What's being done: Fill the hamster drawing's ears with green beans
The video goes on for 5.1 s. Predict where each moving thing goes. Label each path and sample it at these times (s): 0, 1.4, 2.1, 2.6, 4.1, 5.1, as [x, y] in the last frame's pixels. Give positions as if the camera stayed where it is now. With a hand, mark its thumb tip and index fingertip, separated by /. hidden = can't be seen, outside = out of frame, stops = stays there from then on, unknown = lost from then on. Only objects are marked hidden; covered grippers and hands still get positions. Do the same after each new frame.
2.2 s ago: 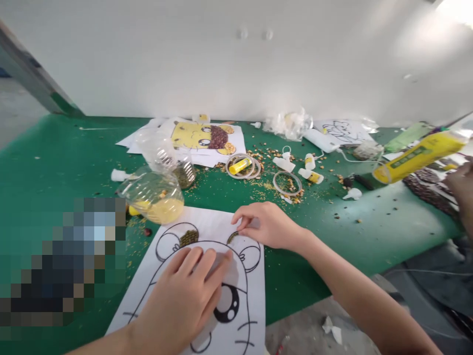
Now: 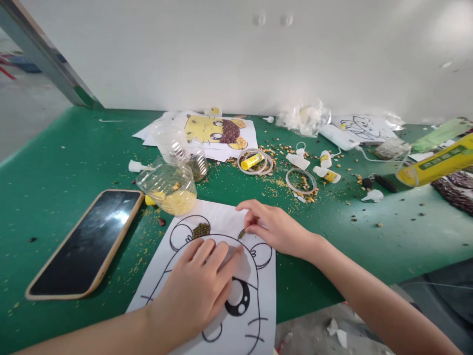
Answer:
thin white tape ring: [301, 181] [301, 181] [301, 181] [296, 182] [276, 191] [276, 191]
right hand: [250, 227]/[236, 213] [251, 228]/[246, 235] [249, 230]/[252, 232] [294, 177]/[281, 169] [300, 180]/[301, 183] [252, 229]/[256, 231]

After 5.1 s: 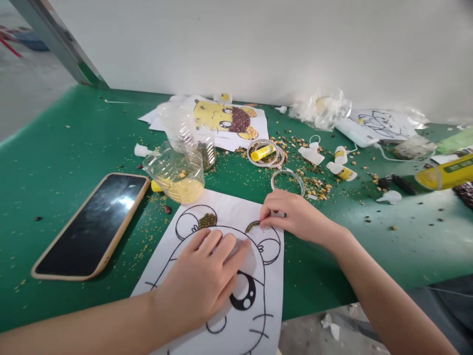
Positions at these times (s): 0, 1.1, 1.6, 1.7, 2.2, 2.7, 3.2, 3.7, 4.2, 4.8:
right hand: [261, 223]/[265, 225] [265, 217]/[265, 223] [265, 220]/[266, 222] [266, 216]/[266, 221] [266, 219]/[264, 223] [266, 219]/[266, 224] [313, 171]/[310, 173] [305, 176]/[302, 176] [283, 185]/[280, 190] [270, 210]/[266, 214]

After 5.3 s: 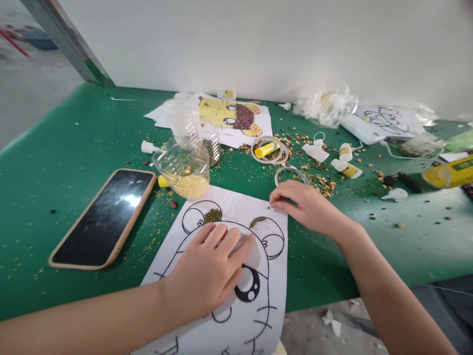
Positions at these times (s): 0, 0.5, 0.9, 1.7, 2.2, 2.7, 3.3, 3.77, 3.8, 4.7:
right hand: [276, 203]/[274, 207] [273, 209]/[271, 216] [271, 213]/[269, 221] [271, 215]/[271, 219] [270, 215]/[271, 219] [273, 212]/[273, 217] [270, 215]/[272, 219] [270, 215]/[271, 220] [270, 216]/[271, 220] [263, 214]/[272, 216]

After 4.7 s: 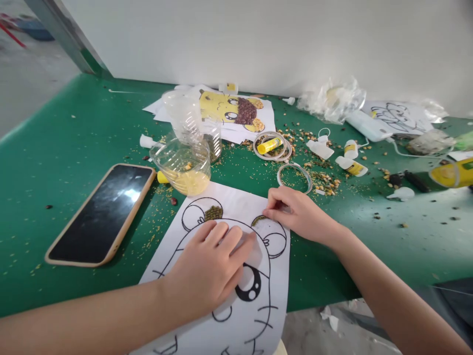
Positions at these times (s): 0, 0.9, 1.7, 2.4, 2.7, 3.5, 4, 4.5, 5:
right hand: [265, 212]/[274, 214] [258, 215]/[268, 218] [257, 214]/[265, 217] [258, 213]/[268, 217] [269, 193]/[272, 200] [313, 165]/[313, 169] [260, 211]/[260, 215] [259, 221]/[258, 228] [260, 220]/[259, 223]

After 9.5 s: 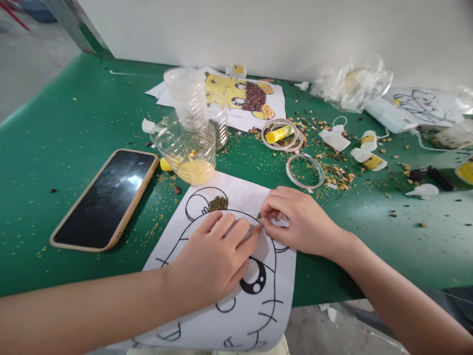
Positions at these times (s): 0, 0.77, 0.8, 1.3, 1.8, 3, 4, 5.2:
right hand: [268, 220]/[269, 222] [263, 214]/[249, 199] [263, 214]/[249, 200] [266, 207]/[250, 199] [342, 159]/[339, 163] [268, 215]/[268, 219] [271, 210]/[272, 216] [272, 214]/[264, 210]

